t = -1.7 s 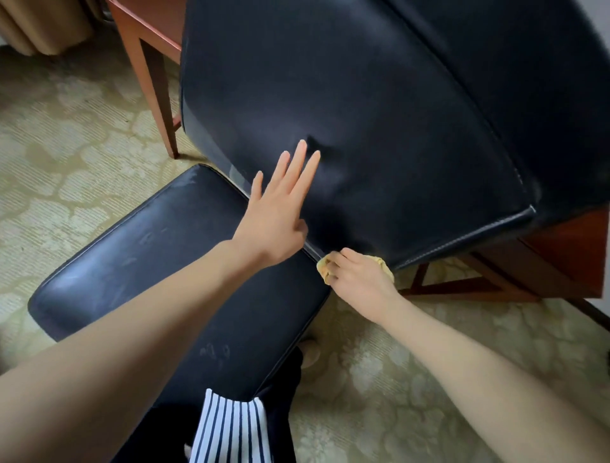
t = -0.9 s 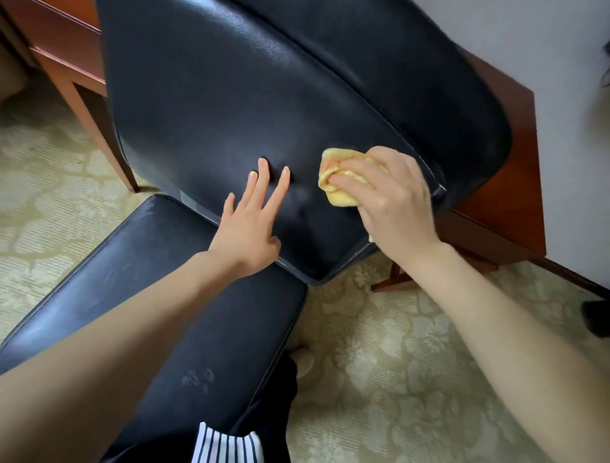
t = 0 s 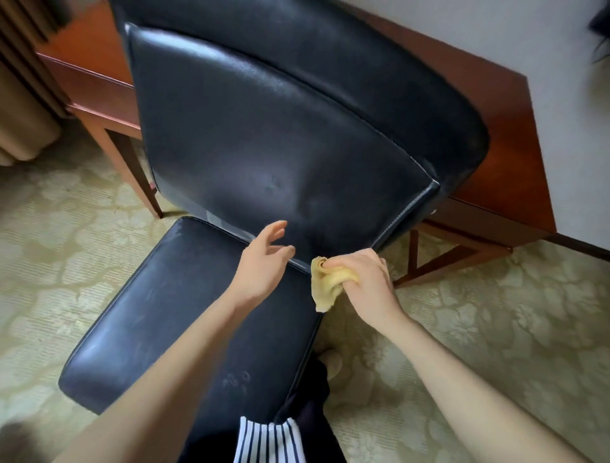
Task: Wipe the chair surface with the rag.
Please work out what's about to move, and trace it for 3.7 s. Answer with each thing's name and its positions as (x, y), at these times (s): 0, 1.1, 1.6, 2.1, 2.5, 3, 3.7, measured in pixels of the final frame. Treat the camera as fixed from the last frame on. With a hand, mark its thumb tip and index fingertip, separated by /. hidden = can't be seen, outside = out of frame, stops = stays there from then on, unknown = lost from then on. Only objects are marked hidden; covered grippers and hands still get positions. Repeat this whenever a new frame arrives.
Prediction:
yellow rag: (329, 282) (230, 270) (227, 279) (255, 281) (284, 290) (319, 265) (292, 118)
left hand: (289, 247)/(288, 220) (224, 247)/(233, 254) (235, 232)/(242, 254) (227, 222)/(204, 247) (265, 260)/(271, 230) (297, 252)/(293, 214) (232, 228)/(235, 210)
right hand: (347, 275)/(324, 268) (275, 231)/(301, 232) (296, 216)/(292, 211) (283, 276)/(288, 298) (327, 270)/(294, 249) (365, 254)/(319, 238) (305, 131)/(290, 130)

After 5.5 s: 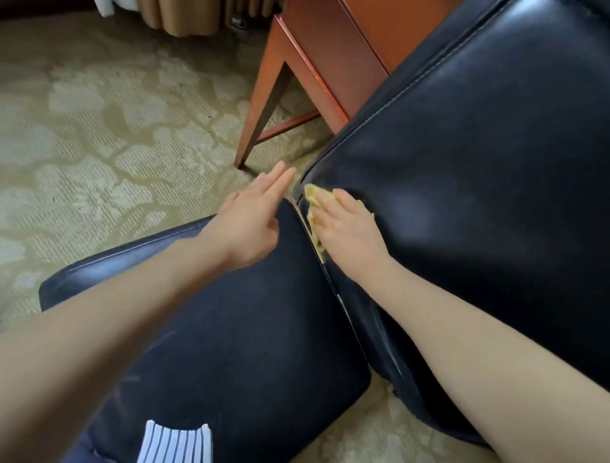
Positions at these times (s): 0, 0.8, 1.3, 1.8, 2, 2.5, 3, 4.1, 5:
yellow rag: (324, 215) (436, 171) (306, 171) (367, 289) (418, 279) (365, 219) (381, 343) (338, 271) (476, 369)
left hand: (267, 216)/(292, 161) (303, 199)/(349, 141) (231, 233)/(258, 180) (292, 253)/(327, 200) (305, 237)/(362, 187) (296, 218)/(361, 180) (320, 309)/(370, 266) (277, 298)/(314, 263) (346, 303)/(405, 263)
right hand: (322, 225)/(307, 202) (471, 190)/(440, 178) (308, 195)/(300, 176) (378, 301)/(367, 290) (471, 305)/(417, 274) (373, 226)/(362, 220) (413, 365)/(394, 354) (361, 303)/(344, 281) (493, 382)/(470, 370)

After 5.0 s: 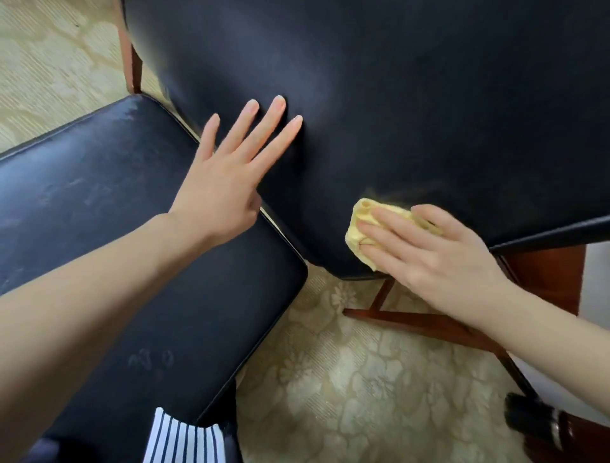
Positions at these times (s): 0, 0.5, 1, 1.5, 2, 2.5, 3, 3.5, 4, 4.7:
yellow rag: (379, 229) (183, 9) (151, 74) (259, 198) (327, 253) (500, 191) outside outside outside hidden
black leather office chair: (305, 162) (305, 162) (305, 162) (305, 162) (305, 162) (305, 162) (290, 149) (294, 126) (302, 151) (313, 336)
left hand: (239, 190)/(291, 118) (120, 170)/(130, 81) (48, 153)/(37, 69) (156, 170)/(172, 98) (234, 189)/(276, 112) (324, 190)/(431, 95) outside outside outside unknown
right hand: (394, 235)/(376, 233) (194, 21)/(194, 19) (174, 112)/(171, 99) (284, 230)/(271, 215) (358, 264)/(340, 260) (522, 221)/(483, 198) outside outside outside unknown

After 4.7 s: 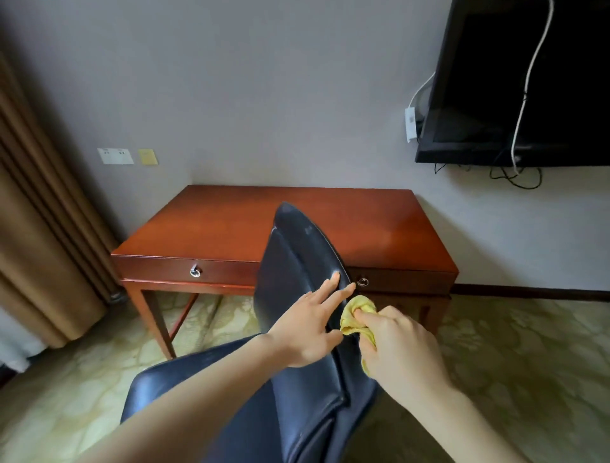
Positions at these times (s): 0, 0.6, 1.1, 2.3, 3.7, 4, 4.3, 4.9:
yellow rag: (357, 318) (323, 358) outside outside outside outside outside outside
black leather office chair: (291, 377) (269, 442) outside outside (196, 460) (193, 462) (206, 458) (212, 452)
left hand: (340, 329)/(355, 283) outside outside outside outside outside outside outside
right hand: (357, 325)/(347, 298) (331, 374)/(313, 346) outside outside outside outside outside outside

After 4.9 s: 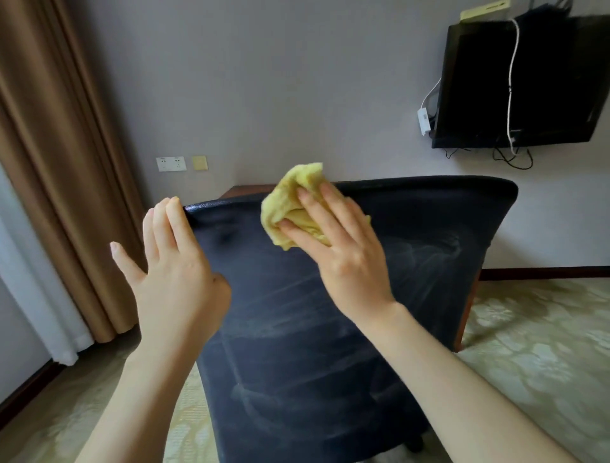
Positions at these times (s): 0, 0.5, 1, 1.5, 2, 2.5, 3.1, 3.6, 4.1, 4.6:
yellow rag: (295, 207) (460, 192) (246, 170) (264, 251) (281, 210) (155, 220) (332, 253) (380, 185) (337, 299) (370, 215)
black leather office chair: (329, 329) (328, 330) (326, 327) (329, 331) (306, 332) (307, 336) (326, 331) (331, 323) (333, 316) (318, 318)
left hand: (200, 281)/(175, 203) (206, 285)/(179, 207) (197, 288)/(178, 200) (211, 337)/(171, 266) (204, 330)/(173, 262) (186, 351)/(151, 280) (242, 348)/(224, 274) (265, 339)/(238, 268) (251, 319)/(210, 258) (235, 311)/(195, 254)
right hand: (309, 224)/(286, 208) (441, 220)/(459, 180) (260, 188)/(232, 174) (279, 252)/(249, 253) (306, 215)/(269, 203) (157, 237)/(141, 232) (340, 256)/(313, 254) (373, 204)/(369, 181) (347, 302)/(324, 301) (372, 221)/(353, 214)

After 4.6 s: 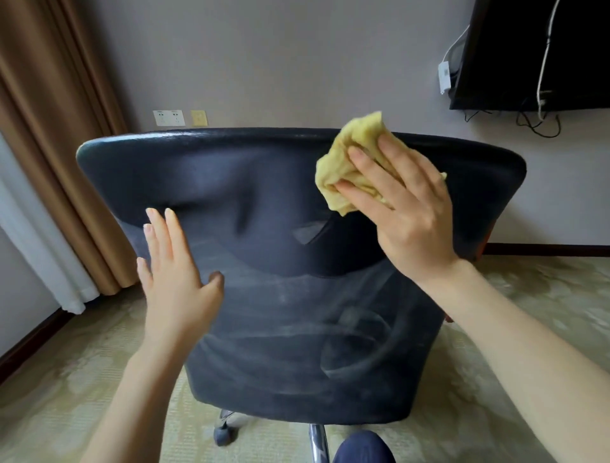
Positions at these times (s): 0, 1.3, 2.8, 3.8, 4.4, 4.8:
yellow rag: (357, 167) (401, 165) (427, 223) (297, 195) (284, 291) (262, 231)
black leather office chair: (300, 282) (285, 274) (296, 264) (304, 265) (300, 268) (293, 268)
left hand: (212, 269)/(165, 206) (274, 288)/(234, 229) (277, 287)/(236, 225) (289, 311)/(281, 233) (184, 289)/(132, 237) (162, 280)/(126, 223)
right hand: (360, 175)/(338, 164) (405, 178)/(385, 175) (429, 231)/(408, 227) (307, 211)/(286, 190) (299, 288)/(272, 288) (284, 233)/(253, 225)

